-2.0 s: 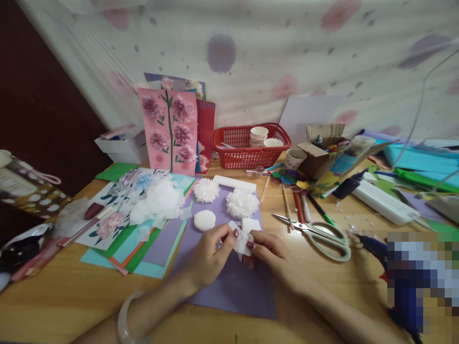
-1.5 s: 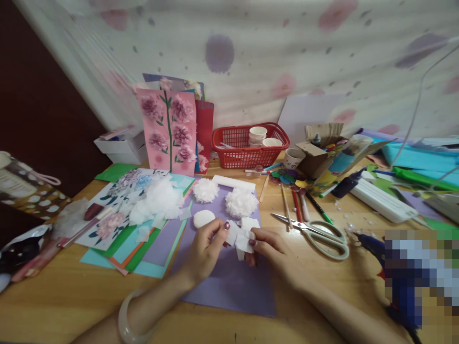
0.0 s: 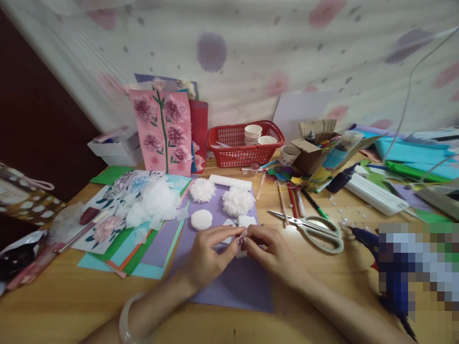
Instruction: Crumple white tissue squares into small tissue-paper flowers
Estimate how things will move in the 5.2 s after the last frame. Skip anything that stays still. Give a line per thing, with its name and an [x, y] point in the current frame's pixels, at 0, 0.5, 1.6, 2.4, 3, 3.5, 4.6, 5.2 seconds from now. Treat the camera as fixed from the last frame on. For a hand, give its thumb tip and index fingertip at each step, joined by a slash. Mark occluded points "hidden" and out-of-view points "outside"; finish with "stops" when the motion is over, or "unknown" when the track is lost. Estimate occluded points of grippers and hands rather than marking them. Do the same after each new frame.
white tissue square: [243, 235] [242, 233] [239, 232] [243, 231] [240, 233] [240, 235] [241, 244] [241, 234]
left hand: [237, 239]/[246, 230] [235, 241]/[244, 229] [234, 231]/[237, 230] [229, 224]/[224, 225] [237, 234]/[232, 234] [237, 239]/[229, 239] [243, 250]/[236, 254] [239, 243]/[234, 230]
right hand: [241, 236]/[246, 252] [244, 229]/[246, 243] [243, 238]/[243, 244] [253, 240]/[254, 246] [246, 238]/[245, 244] [245, 235]/[249, 246] [242, 243]/[252, 262] [246, 234]/[248, 247]

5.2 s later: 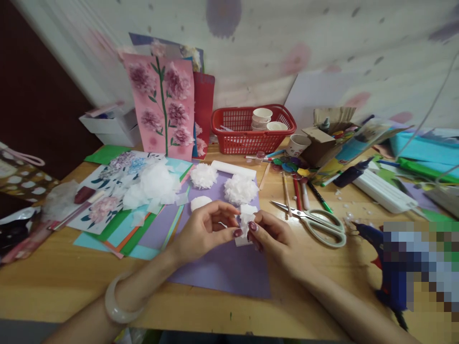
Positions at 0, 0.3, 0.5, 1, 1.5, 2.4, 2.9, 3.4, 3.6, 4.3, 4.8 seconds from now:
white tissue square: [245, 225] [247, 222] [246, 224] [244, 224] [245, 229] [244, 222] [243, 225] [245, 226] [243, 221] [246, 215] [243, 220]
white tissue square: hidden [237, 224] [238, 225] [237, 227] [147, 172] hidden hidden hidden hidden hidden hidden
left hand: [243, 233]/[238, 220] [234, 218]/[228, 219] [235, 223]/[233, 219] [233, 225]/[236, 222] [161, 173]/[161, 164] [241, 226]/[236, 227] [242, 235]/[235, 242] [246, 236]/[238, 225] [237, 218]/[228, 207] [233, 209]/[230, 214] [237, 215]/[236, 215]
right hand: [251, 225]/[252, 237] [253, 221]/[254, 232] [250, 222]/[251, 233] [247, 227]/[250, 237] [247, 224]/[251, 237] [250, 223]/[248, 233] [251, 225]/[252, 238] [249, 228]/[251, 237] [249, 226]/[251, 234] [248, 222]/[250, 233] [246, 223]/[244, 228]

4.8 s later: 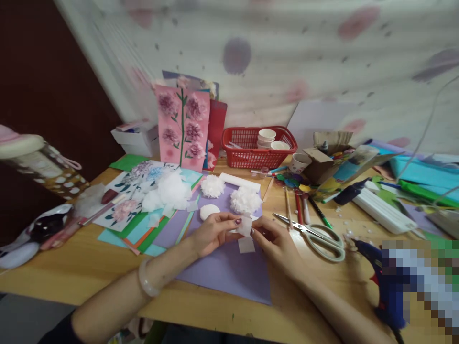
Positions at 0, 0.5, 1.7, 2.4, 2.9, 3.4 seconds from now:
white tissue square: [243, 225] [168, 187] hidden hidden hidden hidden
left hand: [243, 221]/[241, 222] [172, 177]/[174, 171] [246, 231]/[234, 232] [249, 241]/[240, 226] [247, 233]/[243, 235] [244, 233]/[239, 236]

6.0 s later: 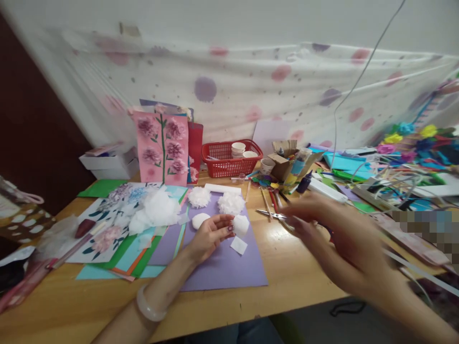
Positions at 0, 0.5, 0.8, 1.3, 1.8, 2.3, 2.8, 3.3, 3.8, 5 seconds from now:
white tissue square: [240, 225] [233, 219] [231, 226] [233, 225] [234, 227] [234, 226] [237, 224] [235, 226] [236, 223] [235, 228]
left hand: [235, 230]/[232, 220] [230, 225]/[226, 214] [235, 233]/[237, 223] [232, 232]/[229, 230] [232, 231]/[229, 232] [230, 231]/[232, 225] [232, 227]/[238, 226] [230, 231]/[234, 230] [228, 224]/[226, 222] [237, 234]/[233, 227]
right hand: [291, 225]/[280, 214] [232, 221]/[237, 230] [244, 216]/[233, 234] [238, 226]/[235, 238] [237, 227]/[236, 239] [236, 228]/[234, 233] [239, 225]/[240, 233] [239, 227]/[241, 234] [239, 225]/[242, 230] [238, 230]/[239, 239]

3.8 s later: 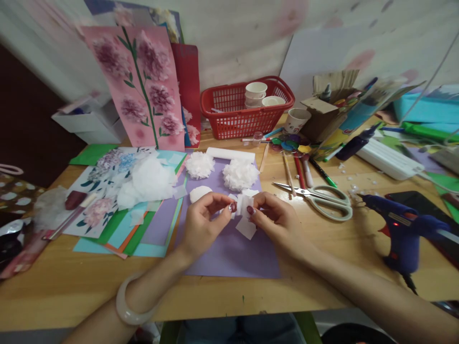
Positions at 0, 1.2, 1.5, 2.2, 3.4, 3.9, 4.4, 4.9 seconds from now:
white tissue square: [245, 205] [243, 213] [244, 209] [243, 208] [235, 196] [237, 199] [241, 203] [233, 197]
left hand: [232, 208]/[231, 204] [245, 221]/[240, 211] [238, 214]/[245, 211] [232, 211]/[241, 210] [220, 195]/[217, 194] [226, 199]/[220, 192] [226, 208]/[241, 201] [220, 194]/[218, 191]
right hand: [249, 209]/[252, 215] [247, 219]/[248, 229] [250, 215]/[246, 225] [249, 212]/[239, 218] [251, 208]/[242, 216] [248, 210]/[248, 222] [254, 202]/[244, 218] [258, 196]/[241, 212]

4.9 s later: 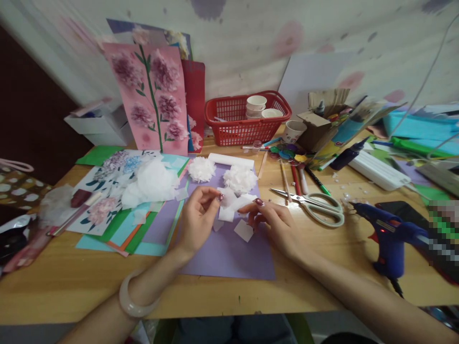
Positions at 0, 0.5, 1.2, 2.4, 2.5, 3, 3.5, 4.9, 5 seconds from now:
white tissue square: [233, 200] [239, 207] [242, 209] [237, 209] [227, 194] [149, 172] hidden hidden hidden
small stack of white tissue squares: [244, 230] [244, 230] [244, 230] [244, 230] [244, 230] [244, 230] [246, 205] [248, 227] [248, 226]
left hand: [221, 197]/[219, 194] [237, 221]/[247, 208] [240, 219]/[235, 223] [236, 206]/[227, 199] [223, 194]/[215, 188] [160, 172]/[155, 159] [251, 206]/[246, 200] [253, 235]/[241, 231] [253, 233]/[240, 228]
right hand: [256, 200]/[240, 215] [250, 218]/[248, 212] [247, 213]/[244, 222] [251, 212]/[246, 218] [251, 209]/[245, 215] [251, 225]/[246, 222] [253, 202]/[254, 204] [247, 224]/[254, 244] [248, 222]/[255, 242]

